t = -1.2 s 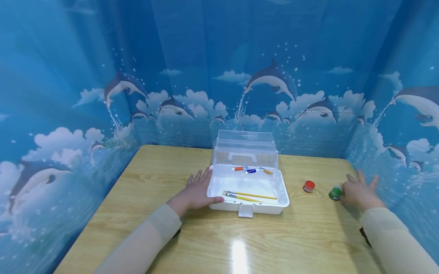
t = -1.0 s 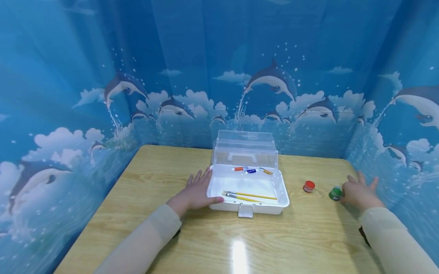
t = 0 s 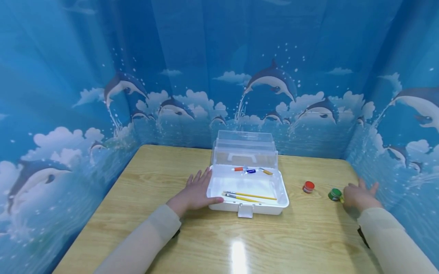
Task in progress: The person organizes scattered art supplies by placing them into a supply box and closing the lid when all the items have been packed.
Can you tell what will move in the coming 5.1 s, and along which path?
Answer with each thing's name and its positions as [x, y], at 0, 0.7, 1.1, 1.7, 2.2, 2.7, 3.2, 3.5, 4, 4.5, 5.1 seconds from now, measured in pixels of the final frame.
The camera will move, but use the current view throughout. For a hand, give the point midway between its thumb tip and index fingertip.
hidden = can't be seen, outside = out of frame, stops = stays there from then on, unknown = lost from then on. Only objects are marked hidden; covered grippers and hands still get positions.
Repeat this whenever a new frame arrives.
small yellow paint tube: [342, 199] hidden hidden hidden [333, 176] [312, 159] [285, 150] [267, 149] [244, 150] [230, 160] [224, 169]
right hand: [347, 204] [342, 202] [348, 202] [350, 188] [337, 177] [316, 167] [290, 155] [272, 154] [248, 155] [234, 162] [227, 171]

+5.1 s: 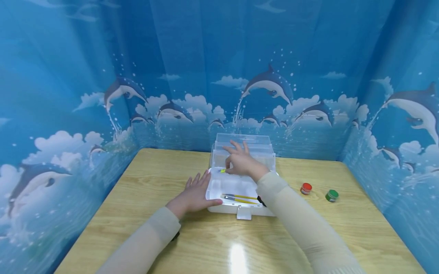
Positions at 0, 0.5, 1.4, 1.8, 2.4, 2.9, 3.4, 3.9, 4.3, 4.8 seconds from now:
right hand: [226, 173] [226, 172] [236, 167] [247, 166] [265, 168] [283, 172] [297, 177] [312, 184] [323, 188] [329, 192]

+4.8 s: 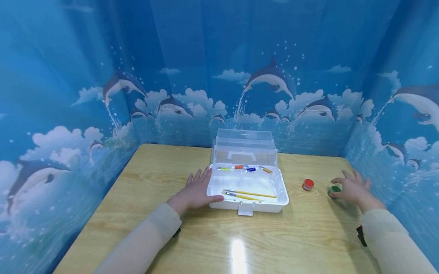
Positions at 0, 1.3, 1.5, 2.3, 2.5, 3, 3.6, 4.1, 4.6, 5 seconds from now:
green-lidded paint jar: [334, 192] [331, 187] [330, 183] [313, 162] [307, 156] [290, 145] [273, 138] [266, 139] [261, 143] [258, 144]
right hand: [331, 189] [329, 190] [328, 186] [311, 165] [304, 160] [288, 148] [271, 140] [264, 140] [260, 145] [258, 147]

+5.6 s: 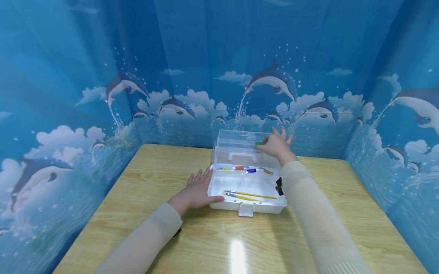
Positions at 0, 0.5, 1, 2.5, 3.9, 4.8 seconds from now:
right hand: [259, 147] [266, 145] [277, 147] [305, 173] [306, 189] [307, 186]

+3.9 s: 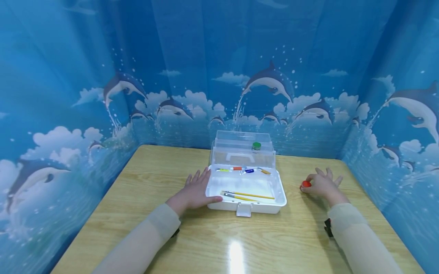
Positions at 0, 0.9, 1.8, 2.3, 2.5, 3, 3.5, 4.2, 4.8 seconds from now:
red-lidded paint jar: [306, 186] [306, 182] [299, 163] [288, 152] [281, 148] [268, 143] [256, 140] [240, 137] [234, 141]
right hand: [304, 189] [305, 186] [296, 166] [285, 155] [279, 151] [266, 145] [254, 142] [238, 138] [231, 143]

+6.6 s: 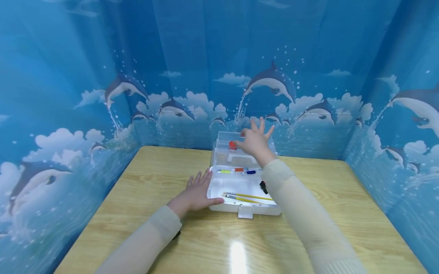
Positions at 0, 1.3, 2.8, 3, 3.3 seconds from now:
right hand: [237, 140] [282, 145] [277, 160] stops

